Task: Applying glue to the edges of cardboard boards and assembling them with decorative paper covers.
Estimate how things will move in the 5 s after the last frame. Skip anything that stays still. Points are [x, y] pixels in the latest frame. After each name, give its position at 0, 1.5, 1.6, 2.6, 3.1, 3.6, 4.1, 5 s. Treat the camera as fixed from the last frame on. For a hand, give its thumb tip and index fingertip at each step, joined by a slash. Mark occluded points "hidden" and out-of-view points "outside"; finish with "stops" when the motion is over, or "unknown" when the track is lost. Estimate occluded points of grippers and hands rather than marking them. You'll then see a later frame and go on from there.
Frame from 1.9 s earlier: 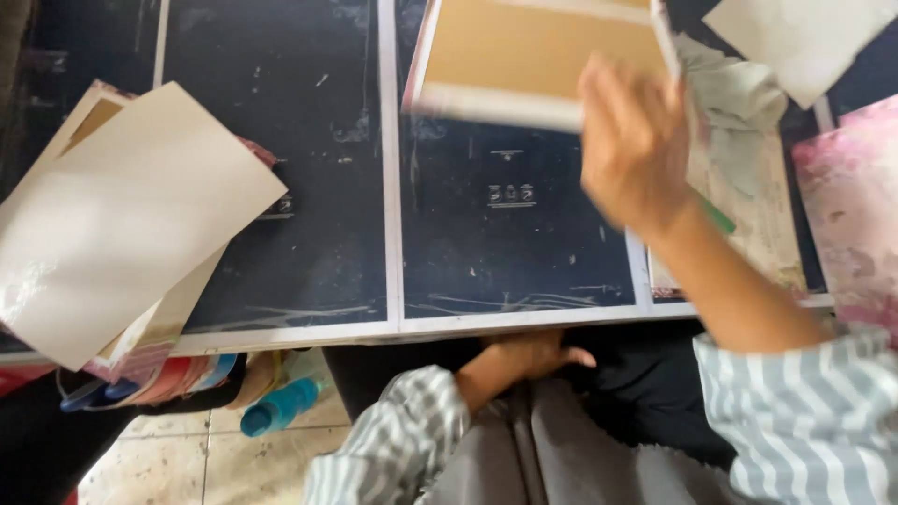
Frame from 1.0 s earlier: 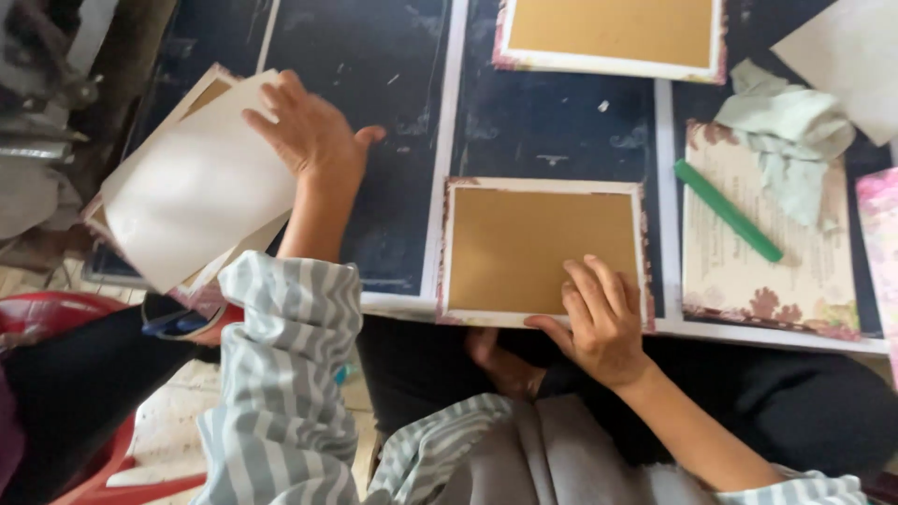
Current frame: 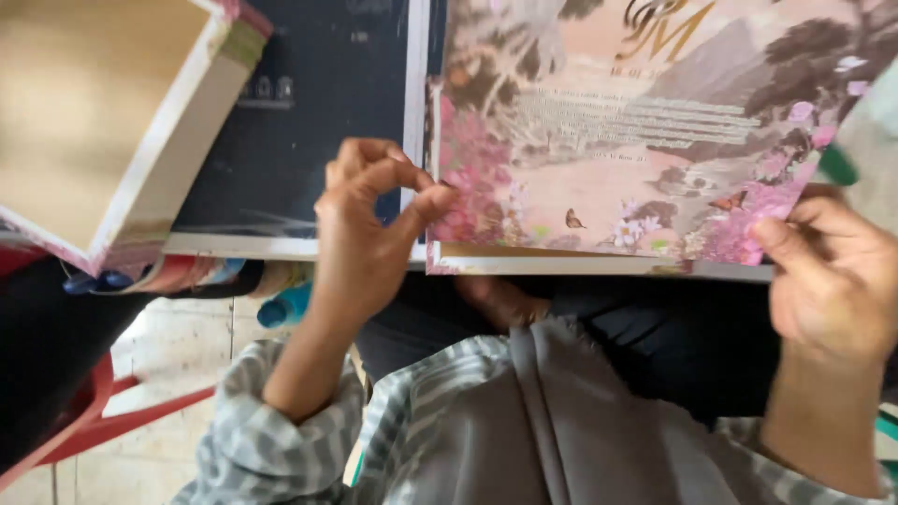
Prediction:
green plastic smoothing stick: [836, 163] [836, 163] [836, 163] outside outside outside [700, 235] [431, 112]
pale green cloth rag: outside outside outside outside outside [856, 19] stops
stack of cream floral invitation boards: [848, 166] [848, 166] [848, 166] [848, 166] outside outside outside outside
pink landscape print sheet with white back: [638, 126] [578, 180] [580, 186] [552, 192] stops
left hand: [451, 192]/[431, 195] [547, 306]/[560, 197] [588, 245]/[584, 164] [731, 348]/[808, 247] [739, 361]/[842, 257] [609, 345]/[617, 293] [593, 298]/[605, 269] [433, 267]/[442, 243]
right hand: [758, 223]/[775, 220] [689, 252]/[718, 249] [692, 254]/[717, 248] outside outside outside [714, 253]/[678, 239] [454, 136]/[425, 95]

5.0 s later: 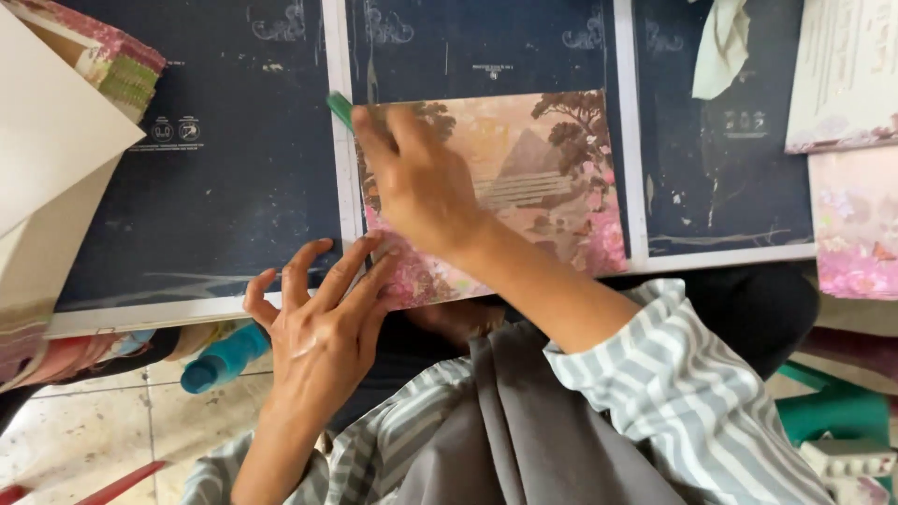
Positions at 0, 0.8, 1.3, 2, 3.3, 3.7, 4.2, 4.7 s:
green plastic smoothing stick: [359, 123] outside [612, 326] [727, 248] [675, 262] [671, 260] [663, 254] [697, 215]
brown board with floral edges: hidden outside [542, 206] [492, 293] hidden hidden hidden hidden
pink landscape print sheet with white back: [51, 123] outside outside [545, 156] [494, 208] [506, 208] [506, 207] [479, 183]
left hand: [382, 288]/[388, 261] [161, 107]/[30, 115] outside [367, 261]/[358, 265] [378, 306]/[344, 291] [449, 275]/[427, 176] [464, 269]/[433, 147] [542, 288]/[574, 262]
right hand: [379, 141]/[346, 102] outside [572, 281]/[574, 264] [661, 232]/[677, 231] [613, 272]/[628, 270] [620, 276]/[633, 264] [623, 272]/[632, 265] [697, 233]/[700, 203]

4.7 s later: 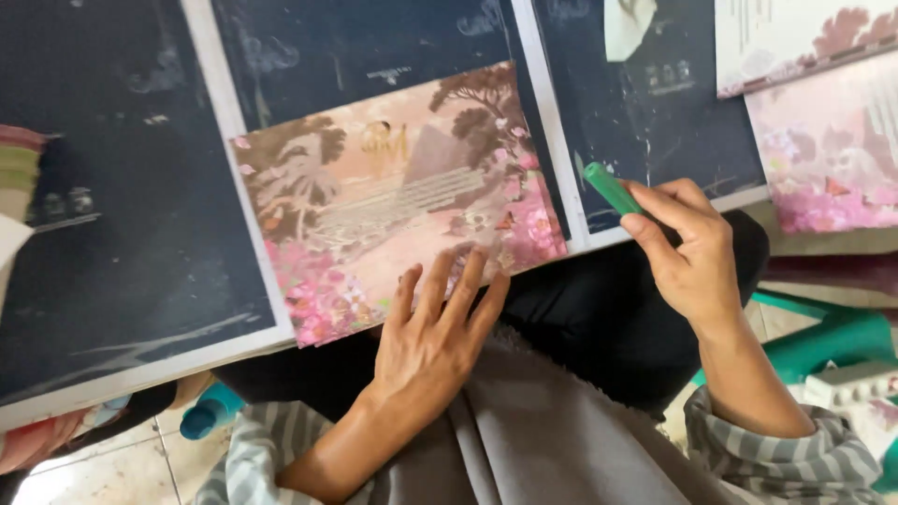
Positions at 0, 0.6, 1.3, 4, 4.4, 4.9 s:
green plastic smoothing stick: [620, 199] [506, 181] [292, 168] [552, 248] [577, 186] [654, 208]
brown board with floral edges: hidden hidden hidden [454, 166] [426, 261] hidden
pink landscape print sheet with white back: [11, 238] [11, 238] [11, 238] hidden [435, 7] [446, 167]
left hand: [473, 304]/[502, 270] [480, 311]/[504, 270] [489, 332]/[484, 285] unknown
right hand: [630, 214]/[630, 182] [516, 174]/[541, 177] [324, 166]/[270, 153] [500, 234]/[501, 212] [519, 183]/[536, 184] [585, 206]/[602, 197]

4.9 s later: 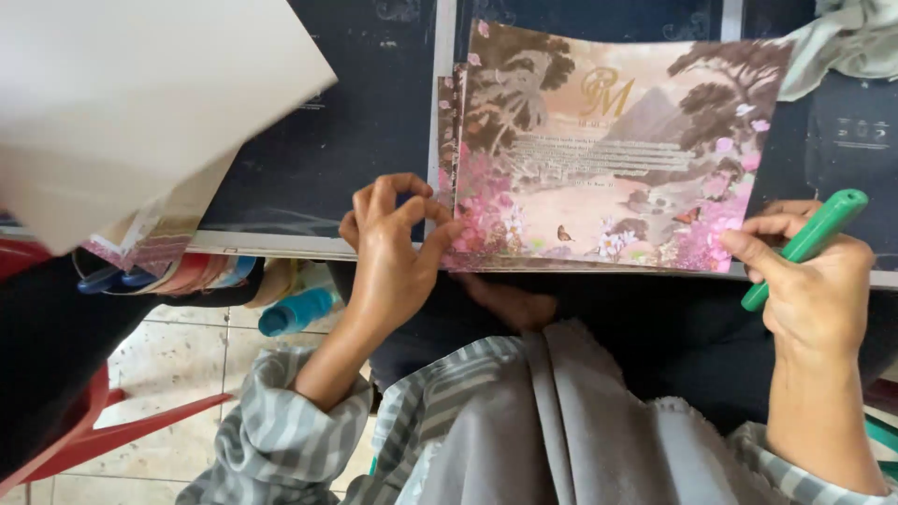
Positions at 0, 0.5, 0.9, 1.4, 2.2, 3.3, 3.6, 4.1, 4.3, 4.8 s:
green plastic smoothing stick: [804, 250] [782, 243] [761, 222] [748, 224] [762, 219] [715, 99] [633, 199] [637, 56] outside [741, 280]
brown board with floral edges: outside outside outside outside outside outside outside outside outside [674, 142]
pink landscape print sheet with white back: [612, 151] [601, 155] [577, 156] [578, 157] [583, 160] [562, 170] [562, 170] [562, 170] [562, 170] hidden
pink landscape print sheet with white back: [140, 91] [140, 91] [140, 91] [140, 91] [140, 91] [140, 91] [140, 91] [140, 91] [140, 91] [192, 79]
left hand: [460, 223]/[444, 229] [457, 227]/[445, 228] [456, 231]/[442, 234] [463, 230]/[443, 218] [460, 238]/[481, 122] [574, 271]/[625, 248] [570, 280]/[618, 253] [567, 322]/[607, 263] [387, 90]/[345, 58] [337, 89]/[185, 53]
right hand: [727, 228]/[748, 225] [710, 226]/[734, 221] [698, 224]/[715, 224] [693, 223]/[711, 223] [701, 223]/[720, 224] [678, 107]/[681, 74] [597, 195]/[585, 175] [618, 40]/[607, 8] [647, 40]/outside [724, 218]/[712, 202]

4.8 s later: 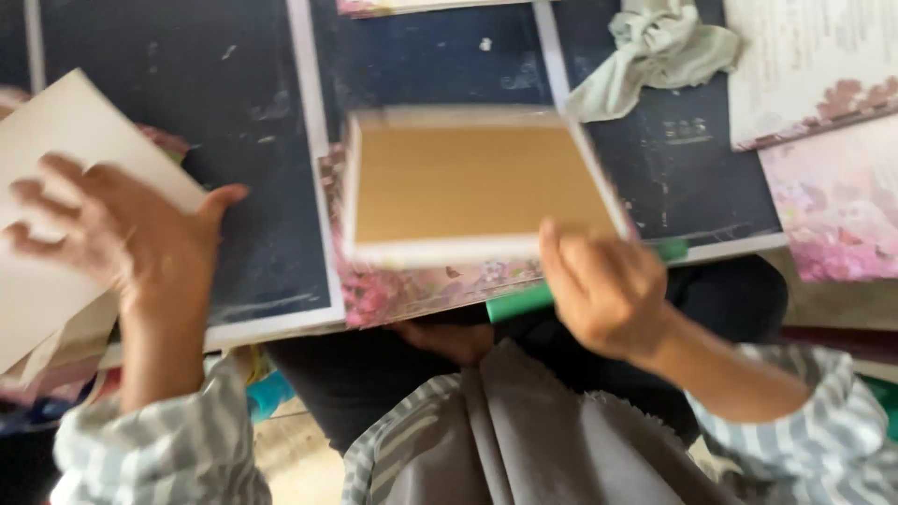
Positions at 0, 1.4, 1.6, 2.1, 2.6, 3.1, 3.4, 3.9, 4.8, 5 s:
green plastic smoothing stick: [582, 281] [562, 260] [526, 253] [622, 235] [645, 236] [663, 244] [659, 240] [634, 231] stops
brown board with floral edges: [477, 185] [477, 218] [477, 218] [477, 218] [477, 218] hidden hidden hidden hidden hidden
pink landscape print sheet with white back: [77, 210] [340, 165] hidden [377, 151] [449, 149] [478, 199] [473, 198] [474, 197] [472, 203] [467, 208]
left hand: [235, 185]/[83, 184] [313, 190]/[296, 205] [322, 210]/[289, 230] unknown
right hand: [553, 233]/[544, 221] [516, 252]/[508, 239] [492, 238]/[470, 235] [571, 266]/[597, 209] [590, 240]/[602, 225] [604, 239]/[626, 240] [600, 238]/[622, 234] [586, 241]/[604, 241] [596, 240]/[613, 238] [598, 248]/[621, 240]

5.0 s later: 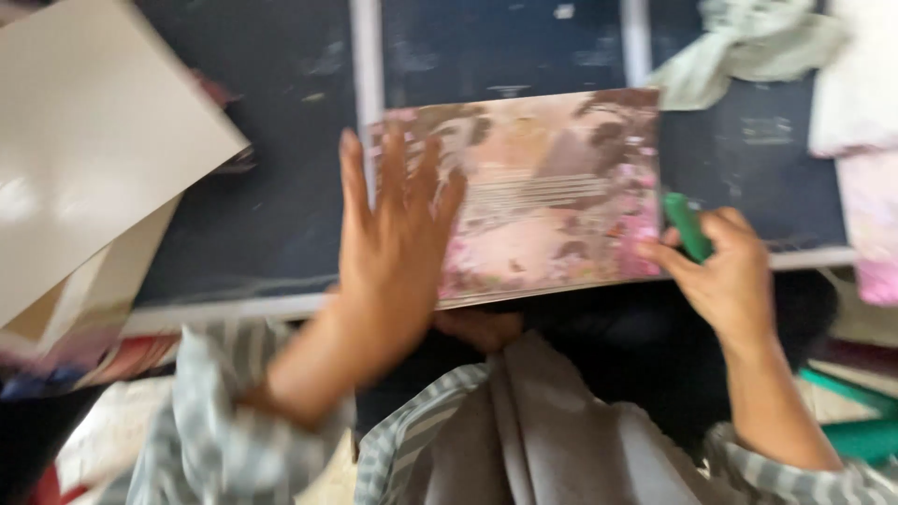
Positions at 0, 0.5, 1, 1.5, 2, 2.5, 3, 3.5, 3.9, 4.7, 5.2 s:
green plastic smoothing stick: [688, 229] [616, 165] [567, 82] outside outside [626, 209] [792, 219] [748, 231] [717, 203] stops
brown board with floral edges: outside outside outside outside outside [530, 206] [530, 206] hidden hidden hidden hidden
pink landscape print sheet with white back: [95, 147] [95, 147] [95, 147] [16, 176] outside outside [626, 112] [570, 178] [542, 190] [552, 189] [552, 186]
left hand: [458, 257]/[470, 189] [551, 305]/[579, 271] [506, 300]/[515, 264] [253, 146]/[164, 101] [72, 130]/[22, 141] [84, 34]/[38, 74] [398, 223]/[387, 221] [436, 290]/[419, 290] [429, 292]/[414, 289] [425, 298]/[418, 223] [554, 259]/[503, 153]
right hand: [645, 247]/[673, 240] [627, 170]/[617, 144] [535, 60]/[522, 51] outside outside [574, 221]/[545, 183] [736, 190]/[758, 182] [697, 212]/[725, 211] [664, 209]/[685, 208] [661, 208]/[685, 207] [664, 202]/[689, 207]

